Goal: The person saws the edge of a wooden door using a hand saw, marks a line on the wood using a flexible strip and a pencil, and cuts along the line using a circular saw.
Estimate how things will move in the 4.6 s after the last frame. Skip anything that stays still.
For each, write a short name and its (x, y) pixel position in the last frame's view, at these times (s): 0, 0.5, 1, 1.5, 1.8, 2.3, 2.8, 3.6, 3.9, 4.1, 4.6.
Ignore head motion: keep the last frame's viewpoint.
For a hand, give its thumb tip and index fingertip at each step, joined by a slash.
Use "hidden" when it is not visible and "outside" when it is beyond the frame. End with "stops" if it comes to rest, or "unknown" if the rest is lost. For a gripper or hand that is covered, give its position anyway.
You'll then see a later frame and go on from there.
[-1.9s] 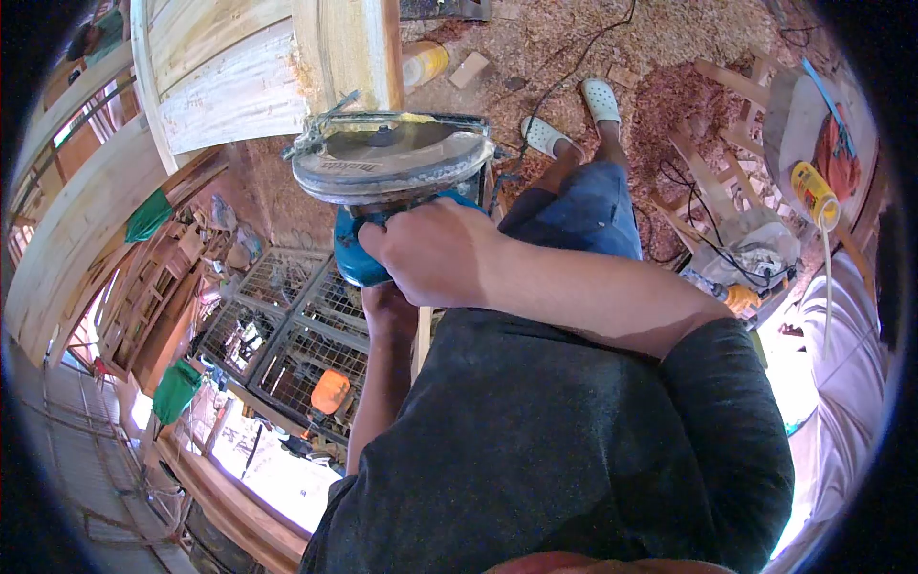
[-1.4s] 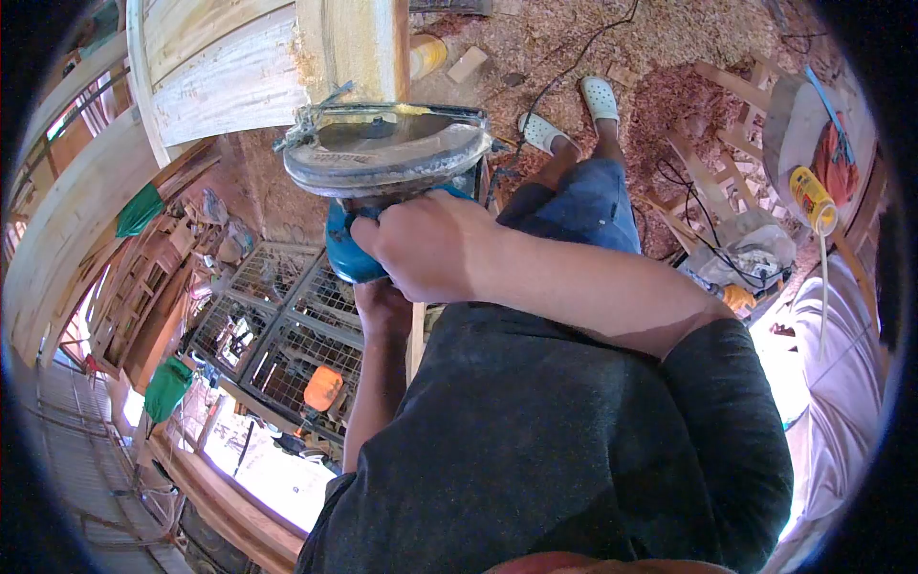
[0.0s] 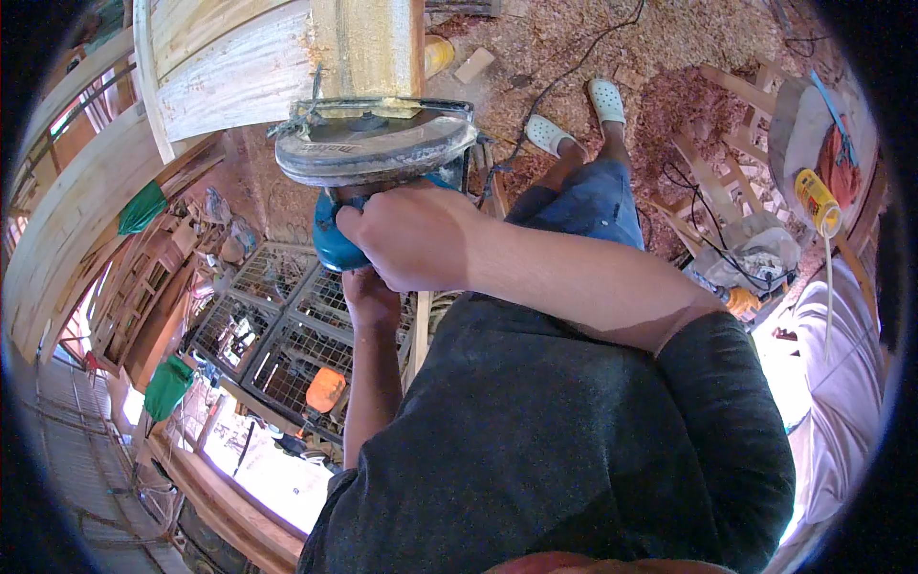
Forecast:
teal circular saw: (376, 178) (359, 169) (357, 249) (304, 270) (241, 240) (184, 206) (179, 174) (173, 171) stops
left hand: (362, 261)/(363, 234) (344, 251)/(349, 233) (388, 307)/(394, 284) (345, 317)/(351, 295) (273, 292)/(285, 275) (200, 253)/(211, 238) (178, 214)/(190, 202) (156, 147)/(157, 147) (153, 147)/(155, 148) (153, 146)/(156, 148) (145, 167)/(147, 165)
right hand: (381, 252)/(375, 233) (360, 255)/(355, 230) (375, 330)/(359, 306) (315, 331)/(299, 309) (248, 289)/(236, 269) (185, 252)/(176, 235) (176, 214)/(170, 196) (177, 210)/(170, 192) (176, 209)/(169, 190) (175, 208)/(168, 190) (169, 200)/(170, 191)

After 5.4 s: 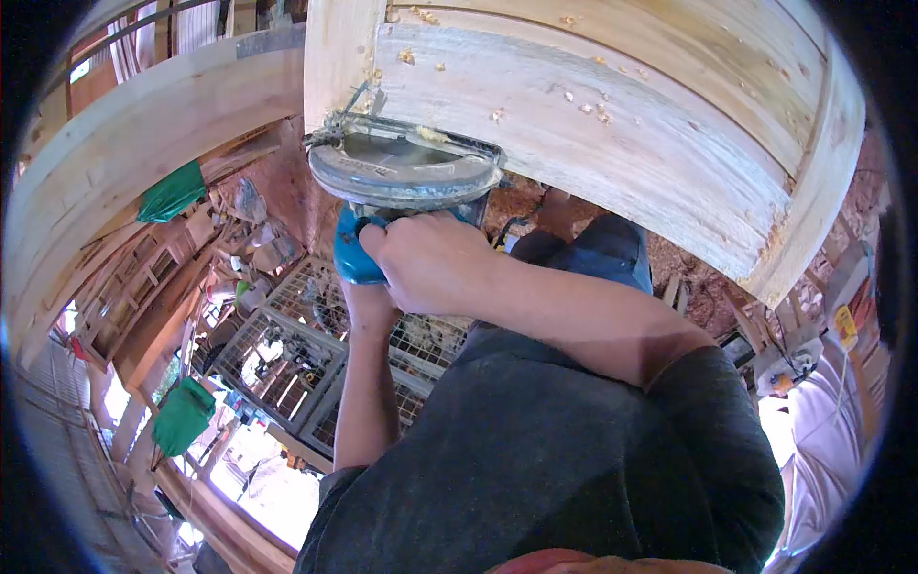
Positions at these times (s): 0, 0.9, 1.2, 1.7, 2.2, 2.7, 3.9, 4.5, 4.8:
teal circular saw: (402, 198) (374, 188) (367, 183) (354, 179) (336, 171) (344, 244) hidden hidden hidden
left hand: (410, 256)/(385, 232) (385, 239)/(363, 222) (375, 237)/(355, 223) (362, 233)/(344, 214) (341, 222)/(323, 200) (371, 292)/(320, 254) (576, 170)/(552, 157) (531, 130)/(520, 151) outside
right hand: (398, 275)/(391, 249) (368, 261)/(364, 237) (359, 253)/(355, 233) (344, 248)/(340, 225) (323, 241)/(318, 217) (344, 329)/(328, 299) unknown

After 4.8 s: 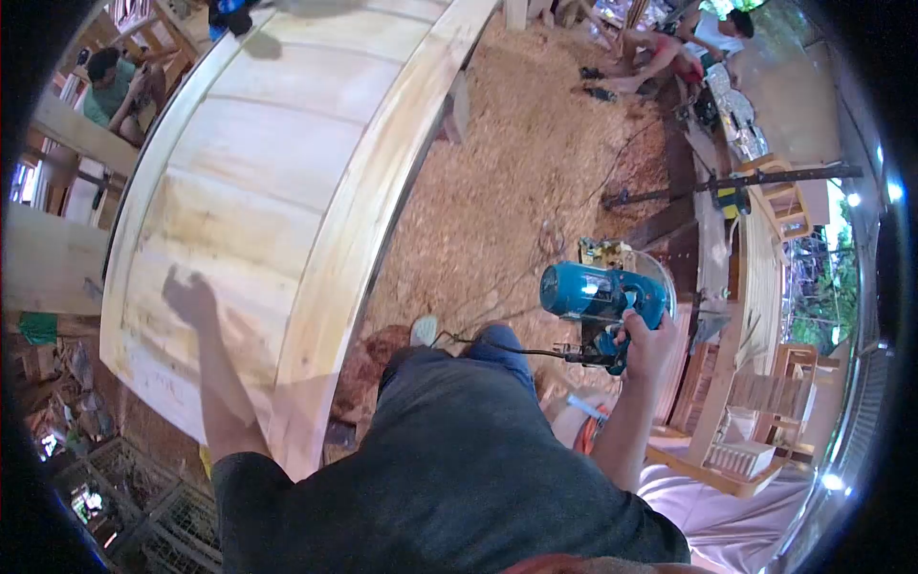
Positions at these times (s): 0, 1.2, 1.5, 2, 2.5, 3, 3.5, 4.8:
teal circular saw: (612, 296) (599, 22) outside outside outside stops
left hand: (191, 278)/(170, 276) outside outside outside stops
right hand: (629, 310)/(633, 305) (608, 23)/(609, 23) outside outside outside stops

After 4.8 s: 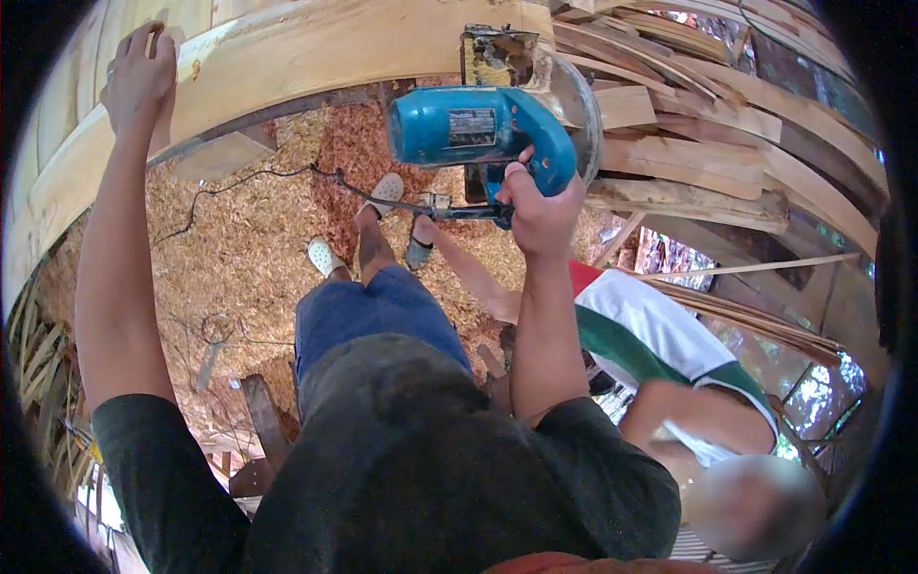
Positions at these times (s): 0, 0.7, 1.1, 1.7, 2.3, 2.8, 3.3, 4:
teal circular saw: (495, 126) (496, 116) (495, 114) (495, 108) (499, 96) (497, 86) (492, 85) (490, 65)
right hand: (513, 163)/(521, 157) (516, 154)/(523, 147) (517, 157)/(526, 150) (518, 147)/(525, 139) (519, 133)/(527, 124) (517, 123)/(526, 114) (516, 126)/(527, 116) (516, 101)/(526, 91)

